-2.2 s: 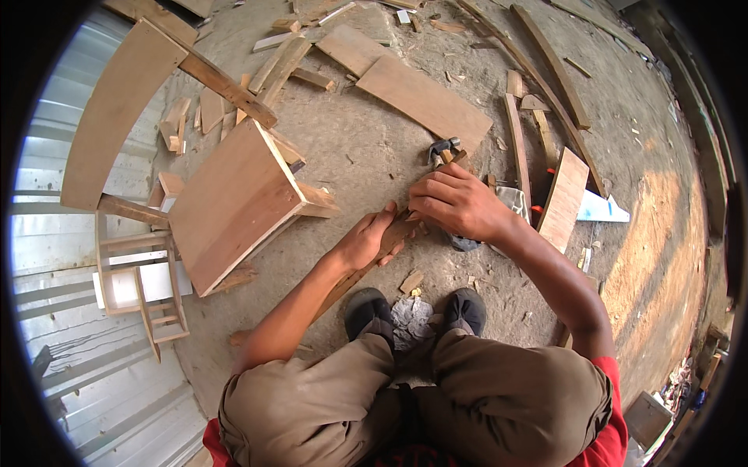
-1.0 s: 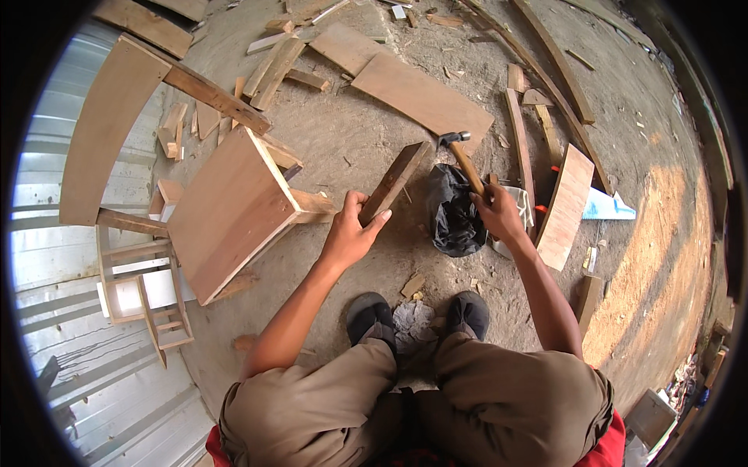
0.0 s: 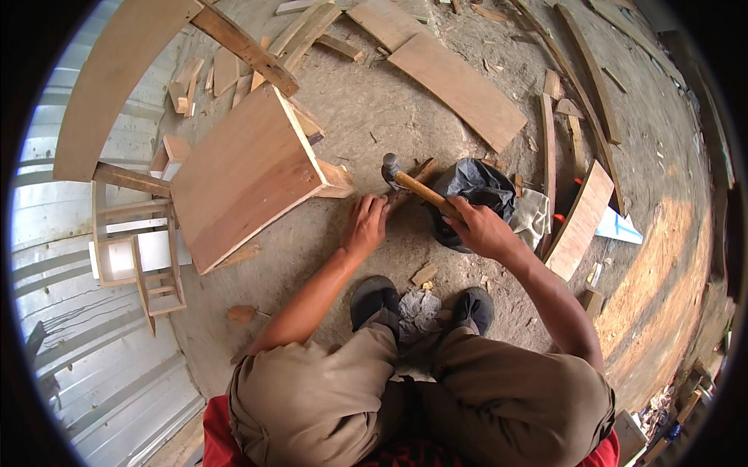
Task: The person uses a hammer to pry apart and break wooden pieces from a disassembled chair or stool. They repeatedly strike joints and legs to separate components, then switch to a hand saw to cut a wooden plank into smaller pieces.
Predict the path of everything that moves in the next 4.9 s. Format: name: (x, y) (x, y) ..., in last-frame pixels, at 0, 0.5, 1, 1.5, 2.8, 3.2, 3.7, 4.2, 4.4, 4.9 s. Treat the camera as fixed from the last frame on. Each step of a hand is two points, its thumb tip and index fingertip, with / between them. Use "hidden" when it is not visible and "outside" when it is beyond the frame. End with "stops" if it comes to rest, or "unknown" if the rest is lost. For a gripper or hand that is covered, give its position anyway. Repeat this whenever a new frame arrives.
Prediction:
claw hammer with wooden handle: (423, 191) (403, 177) (403, 174) (395, 139) (384, 150) (390, 153) (400, 131) (406, 144) (394, 147) (402, 152)
long brown wooden stick with angled tip: (345, 239) (334, 256) (336, 263) stops
left hand: (386, 209)/(384, 200) (393, 219)/(380, 201) (383, 234)/(378, 209) (389, 238)/(378, 213) (388, 232)/(378, 210) (389, 229)/(377, 211) (388, 239)/(380, 217) (389, 238)/(382, 217) (389, 233)/(379, 214) (391, 230)/(379, 213)
right hand: (449, 220)/(449, 199) (449, 197)/(454, 184) (468, 187)/(467, 180) (453, 150)/(455, 146) (447, 177)/(463, 149) (448, 165)/(456, 139) (449, 167)/(436, 139) (461, 162)/(441, 145) (459, 163)/(453, 144) (463, 165)/(462, 142)

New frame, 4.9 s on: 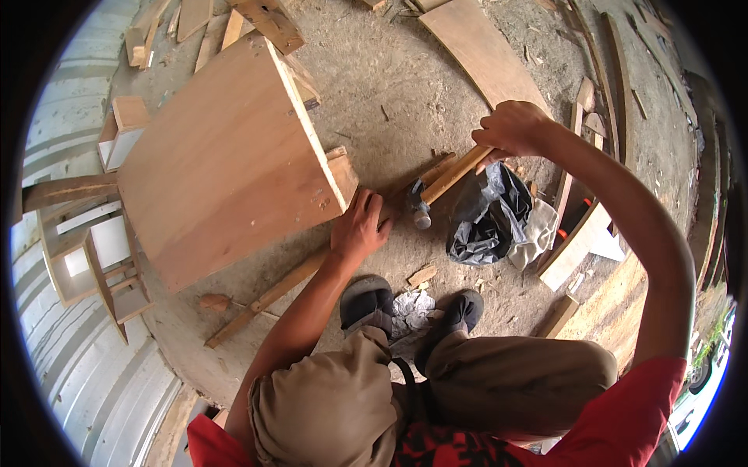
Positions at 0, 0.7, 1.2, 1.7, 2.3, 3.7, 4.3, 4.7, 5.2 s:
claw hammer with wooden handle: (452, 175) (453, 177) (433, 185) (452, 172) (455, 174) (440, 169) (435, 160) (420, 174) (429, 162)
long brown wooden stick with angled tip: (321, 257) (387, 215) (318, 259) stops
right hand: (484, 165)/(486, 137) (480, 142)/(474, 134) (460, 185)/(487, 152) (480, 160)/(489, 130) (477, 160)/(484, 128) (458, 126)/(466, 98) (413, 60)/(417, 86) (366, 92)/(384, 96) (403, 52)/(405, 88)

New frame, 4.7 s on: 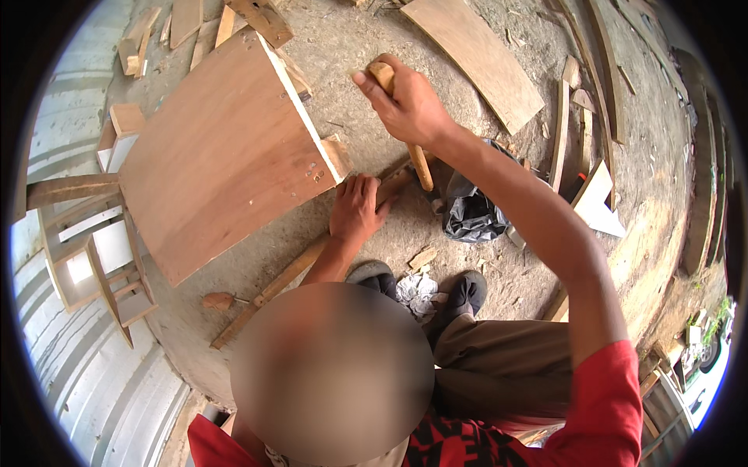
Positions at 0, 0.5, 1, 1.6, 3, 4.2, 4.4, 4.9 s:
claw hammer with wooden handle: (415, 153) (423, 141) (402, 133) (437, 157) (415, 145) (404, 136) (429, 147) (409, 138)
right hand: (358, 78)/(376, 82) (390, 38)/(395, 74) (343, 42)/(363, 79) (441, 51)/(438, 89) (362, 43)/(387, 82) (340, 57)/(367, 84) (387, 63)/(399, 99) (353, 60)/(375, 88)

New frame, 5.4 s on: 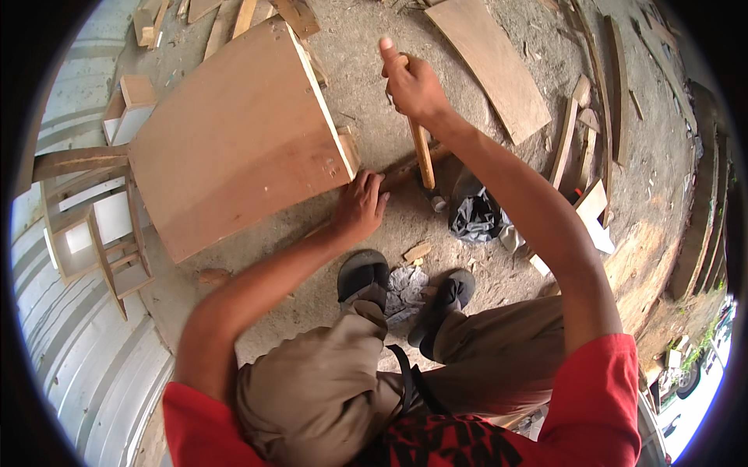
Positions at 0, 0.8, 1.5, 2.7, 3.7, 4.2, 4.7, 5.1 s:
claw hammer with wooden handle: (420, 142) (424, 135) (416, 130) (506, 240) (462, 181) (448, 176) (453, 180) (445, 183)
long brown wooden stick with angled tip: (323, 229) (330, 230) (329, 229) (338, 209) (315, 208) stops
left hand: (387, 193)/(379, 181) (389, 175)/(386, 156) (388, 176)/(385, 159) (409, 166)/(398, 152) (404, 154)/(399, 134) (403, 154)/(399, 137) (410, 156)/(402, 136) (409, 158)/(403, 137)
right hand: (380, 49)/(388, 84) (390, 56)/(394, 84) (378, 58)/(384, 85) (504, 228)/(520, 231) (457, 207)/(468, 194) (458, 194)/(468, 187) (459, 199)/(471, 187) (457, 203)/(469, 188)

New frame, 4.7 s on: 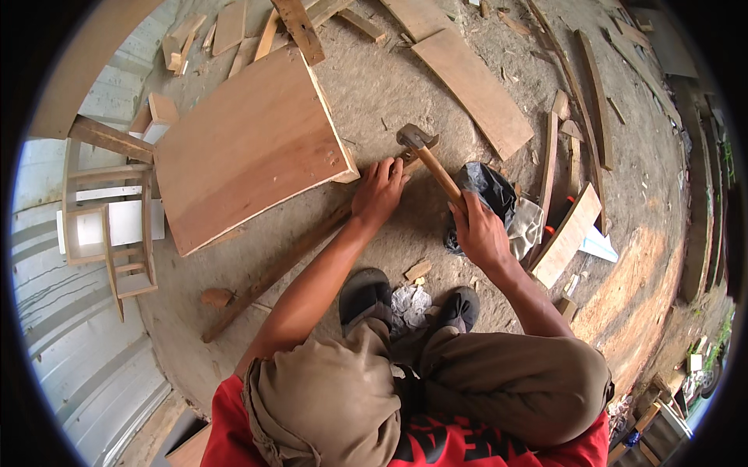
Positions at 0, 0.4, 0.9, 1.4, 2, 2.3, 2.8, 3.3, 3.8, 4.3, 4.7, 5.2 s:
claw hammer with wooden handle: (439, 174) (432, 175) (471, 172) (489, 181) (516, 162) (508, 167) (512, 177) (512, 177) (512, 177) (493, 164) (511, 175) (511, 175)
long brown wooden stick with angled tip: (320, 231) (320, 233) (326, 234) (334, 241) (329, 234) (366, 214) (392, 194) (385, 197) (350, 219) (318, 238) stops
short yellowish wooden batten: (575, 166) (575, 166) (575, 166) (575, 166) (575, 166) (575, 166) (575, 162) (607, 134) (464, 144) (409, 138) (409, 138) (407, 186)
left hand: (406, 179)/(398, 160) (405, 180)/(399, 161) (403, 186)/(395, 165) (419, 195)/(404, 172) (408, 192)/(385, 179) (413, 199)/(390, 190) (409, 201)/(387, 192) (410, 200)/(387, 192) (402, 202)/(380, 175) (399, 196)/(383, 173) (388, 199)/(372, 178) (398, 197)/(381, 175)
right hand: (453, 207)/(463, 195) (451, 209)/(461, 195) (473, 208)/(480, 201) (479, 215)/(486, 205) (500, 182)/(505, 191) (500, 189)/(508, 185) (562, 173)/(572, 163) (593, 139)/(606, 124) (441, 176)/(422, 164) (501, 180)/(513, 162) (438, 146)/(429, 119) (430, 188)/(428, 173)

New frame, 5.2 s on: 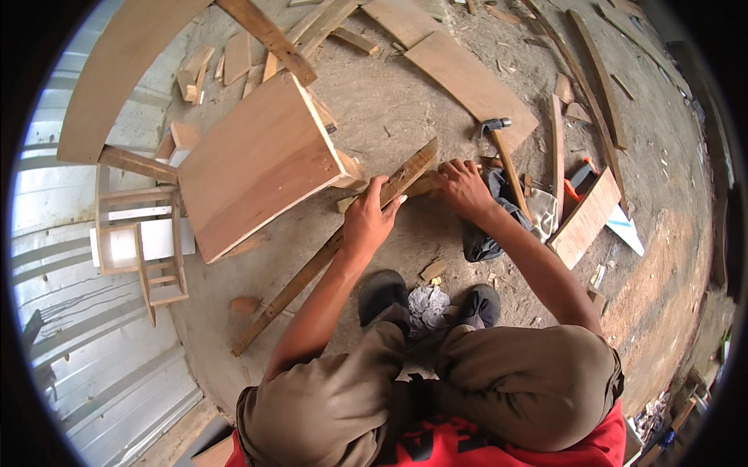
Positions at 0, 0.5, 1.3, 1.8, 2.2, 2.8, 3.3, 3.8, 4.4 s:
claw hammer with wooden handle: (507, 165) (503, 155) (445, 189) (421, 216) (474, 183) (473, 194) (451, 205) (480, 173) (473, 173)
long brown wooden stick with angled tip: (333, 245) (349, 233) (340, 242) (343, 242) (349, 240) stops
left hand: (401, 199)/(383, 180) (410, 195)/(399, 176) stops
right hand: (436, 188)/(433, 173) (507, 180)/(514, 171) (464, 211)/(476, 199) (455, 226)/(464, 210) (473, 206)/(473, 214) (467, 219)/(458, 225) (450, 230)/(449, 237) (481, 198)/(472, 209) (475, 202)/(473, 215)

